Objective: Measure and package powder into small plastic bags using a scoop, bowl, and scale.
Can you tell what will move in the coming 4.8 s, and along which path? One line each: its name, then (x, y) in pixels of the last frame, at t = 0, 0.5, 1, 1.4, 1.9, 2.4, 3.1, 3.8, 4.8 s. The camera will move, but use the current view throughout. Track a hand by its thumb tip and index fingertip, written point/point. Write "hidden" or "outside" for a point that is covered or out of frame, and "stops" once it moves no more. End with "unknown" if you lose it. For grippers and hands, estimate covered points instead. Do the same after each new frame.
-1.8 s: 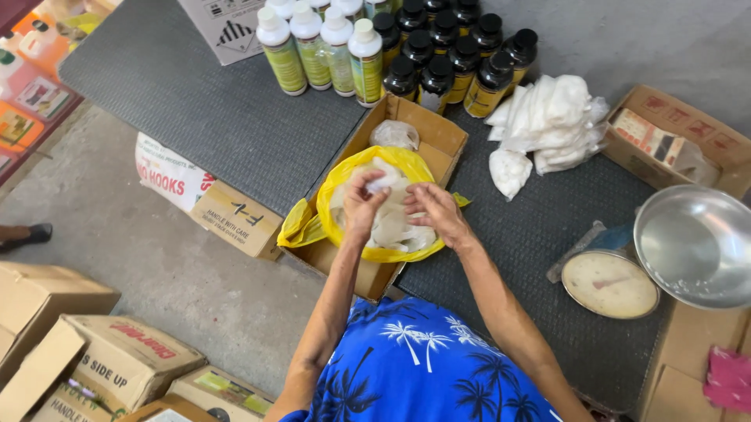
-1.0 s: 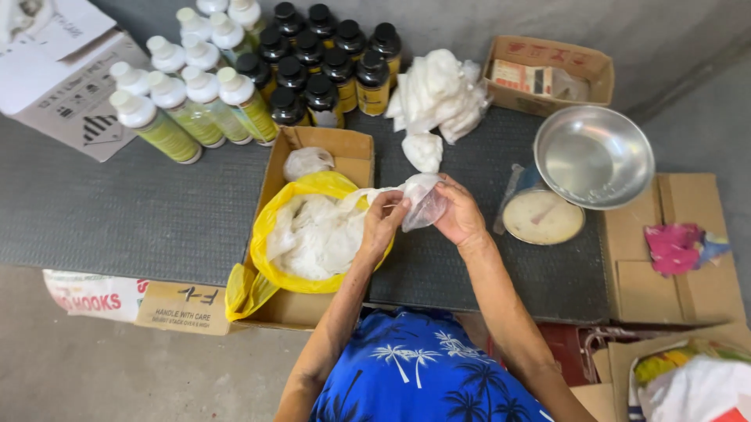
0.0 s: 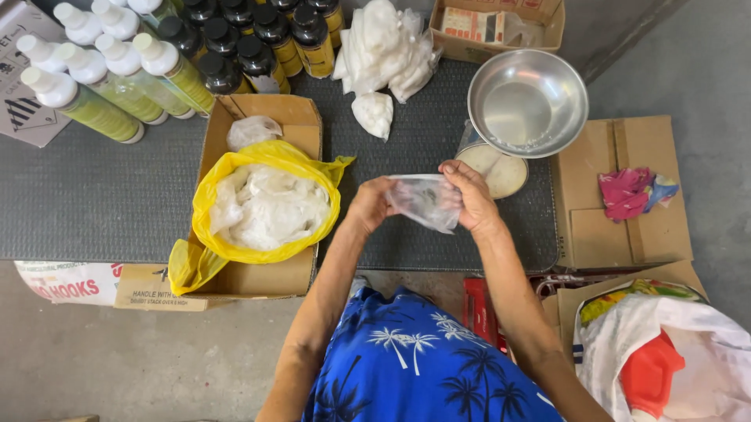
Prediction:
small clear plastic bag: (425, 200) (412, 194) (421, 201) (420, 194) (418, 198) (422, 204) (440, 209) (460, 212) (557, 90)
left hand: (393, 179)/(402, 181) (381, 171)/(395, 172) (382, 178)/(392, 180) (391, 176)/(397, 179) (383, 181)/(386, 177) (398, 194)/(401, 186) (397, 193)/(404, 198) (426, 199)/(425, 191) (519, 83)/(529, 53)
right hand: (448, 169)/(445, 170) (441, 189)/(437, 190) (451, 189)/(445, 190) (448, 193)/(444, 192) (438, 196)/(437, 194) (444, 217)/(442, 199) (477, 195)/(472, 192) (499, 209)/(494, 205) (625, 79)/(628, 61)

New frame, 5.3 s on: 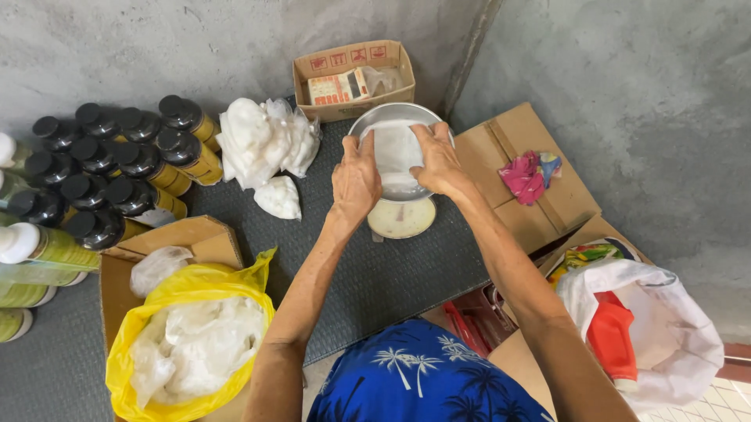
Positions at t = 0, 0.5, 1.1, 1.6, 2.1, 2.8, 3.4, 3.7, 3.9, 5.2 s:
small clear plastic bag: (397, 152) (403, 156) (403, 166) stops
red plastic scoop: (611, 334) (611, 334) (611, 334) (623, 309) (674, 333) (628, 308) (644, 307) (658, 314) (666, 307) (661, 305)
left hand: (369, 171)/(367, 131) (399, 176)/(393, 142) (571, 234)/(585, 218) (645, 284)/(654, 267) (631, 292)/(639, 257) (646, 295)/(644, 260) (627, 275)/(635, 250) (662, 262)/(665, 241) (667, 268)/(674, 244) (652, 264)/(661, 242)
right hand: (413, 171)/(411, 129) (427, 169)/(418, 142) (630, 279)/(637, 263) (627, 327)/(644, 329) (697, 353)/(694, 351) (622, 319)/(644, 320) (653, 319)/(665, 321) (663, 328)/(679, 324) (674, 325)/(683, 322) (672, 329)/(689, 335)

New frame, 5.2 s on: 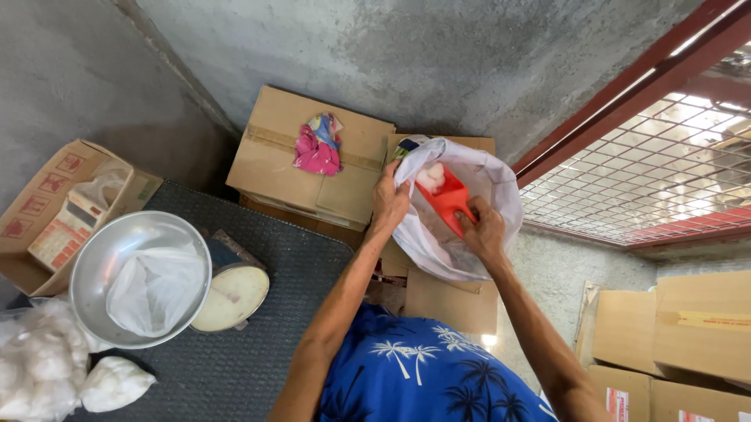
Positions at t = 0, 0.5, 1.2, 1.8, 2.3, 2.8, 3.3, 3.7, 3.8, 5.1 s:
small clear plastic bag: (155, 290) (155, 290) (155, 290) (155, 290) (132, 292) (99, 313) (112, 308) (105, 315) (108, 309) (106, 285)
red plastic scoop: (446, 196) (454, 212) (480, 214) (353, 231) (194, 299) (93, 328) (54, 323) (33, 349) (41, 330) (258, 227)
left hand: (407, 180)/(400, 158) (406, 186)/(403, 165) (420, 214)/(402, 190) (238, 282)/(230, 261) (84, 310)/(59, 306) (34, 323)/(27, 322) (40, 323)/(42, 317) (32, 324)/(35, 310) (34, 323)/(35, 311) (112, 288)/(81, 275)
right hand: (459, 213)/(469, 209) (470, 234)/(482, 233) (498, 236)/(508, 236) (380, 253)/(392, 248) (227, 303)/(233, 292) (116, 320)/(114, 303) (63, 306)/(49, 311) (48, 330)/(31, 338) (47, 312)/(36, 321) (302, 239)/(307, 231)

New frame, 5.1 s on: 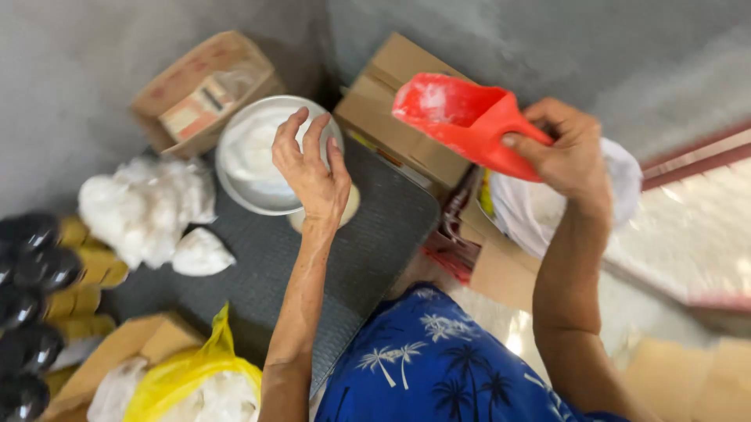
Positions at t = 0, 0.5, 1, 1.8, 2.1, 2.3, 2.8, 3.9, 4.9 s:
red plastic scoop: (469, 121) (613, 220) (595, 207) (574, 215) (554, 201) (545, 186) (557, 186) (597, 196) (604, 168)
left hand: (331, 141)/(323, 116) (484, 234)/(485, 224) (502, 223)/(497, 209) (481, 204)/(485, 197) (497, 169)/(495, 156) (506, 168)/(503, 154) (491, 167)/(492, 160) (536, 169)/(533, 149) (500, 185)/(488, 167)
right hand: (509, 141)/(521, 132) (633, 225)/(637, 214) (610, 199)/(606, 202) (591, 225)/(592, 214) (563, 215)/(568, 203) (546, 197)/(555, 190) (565, 197)/(572, 193) (623, 220)/(635, 216) (635, 196)/(651, 191)

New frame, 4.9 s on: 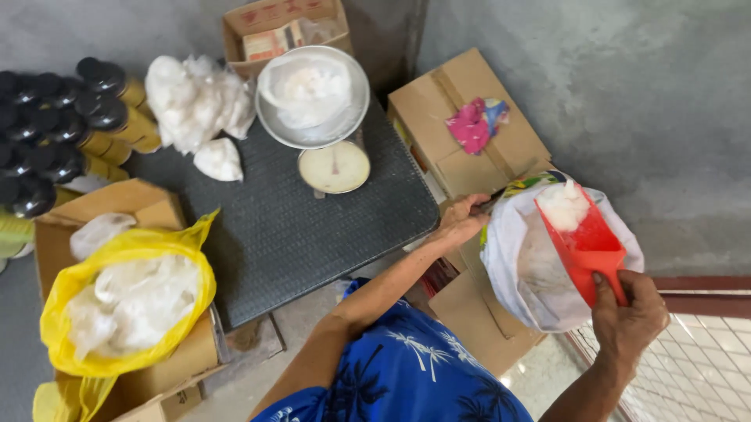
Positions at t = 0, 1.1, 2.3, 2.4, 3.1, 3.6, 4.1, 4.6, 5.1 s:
small clear plastic bag: (309, 91) (282, 105) (274, 108) (274, 107) (275, 107) (274, 100) (291, 82) stops
red plastic scoop: (583, 240) (309, 95) (255, 76) (261, 75) (254, 65) (265, 65) (385, 90) (551, 272) (552, 260)
left hand: (488, 217)/(487, 197) (248, 88)/(236, 83) (241, 68)/(247, 59) (239, 68)/(246, 59) (240, 75)/(249, 67) (239, 79)/(243, 67) (250, 69)/(233, 38) (453, 190)/(460, 181) (476, 236)/(473, 202)
right hand: (599, 278)/(615, 281) (334, 103)/(339, 88) (273, 68)/(258, 63) (282, 73)/(265, 62) (280, 57)/(265, 48) (296, 62)/(282, 47) (412, 112)/(423, 108) (568, 301)/(586, 304) (560, 275)/(555, 270)

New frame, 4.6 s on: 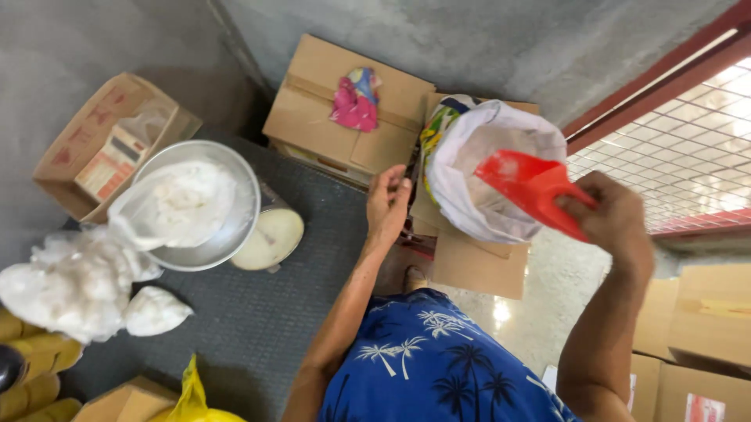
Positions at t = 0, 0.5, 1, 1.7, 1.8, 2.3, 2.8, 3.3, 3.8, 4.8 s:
red plastic scoop: (530, 188) (517, 170) (485, 185) (470, 154) (475, 153) (498, 176) (512, 176) (501, 173) (526, 177) (273, 187)
left hand: (403, 181)/(402, 168) (446, 198)/(421, 171) (461, 157)/(432, 128) (452, 151)/(440, 128) (451, 148)/(439, 127) (460, 146)/(444, 126) (452, 148)/(438, 130) (451, 162)/(429, 144) (439, 179)/(413, 161) (73, 288)/(62, 277)
right hand: (561, 201)/(575, 193) (531, 178)/(524, 176) (500, 190)/(502, 183) (476, 158)/(484, 153) (486, 160)/(492, 155) (519, 198)/(528, 196) (532, 198)/(543, 197) (524, 193)/(534, 192) (548, 199)/(559, 202) (305, 182)/(311, 173)

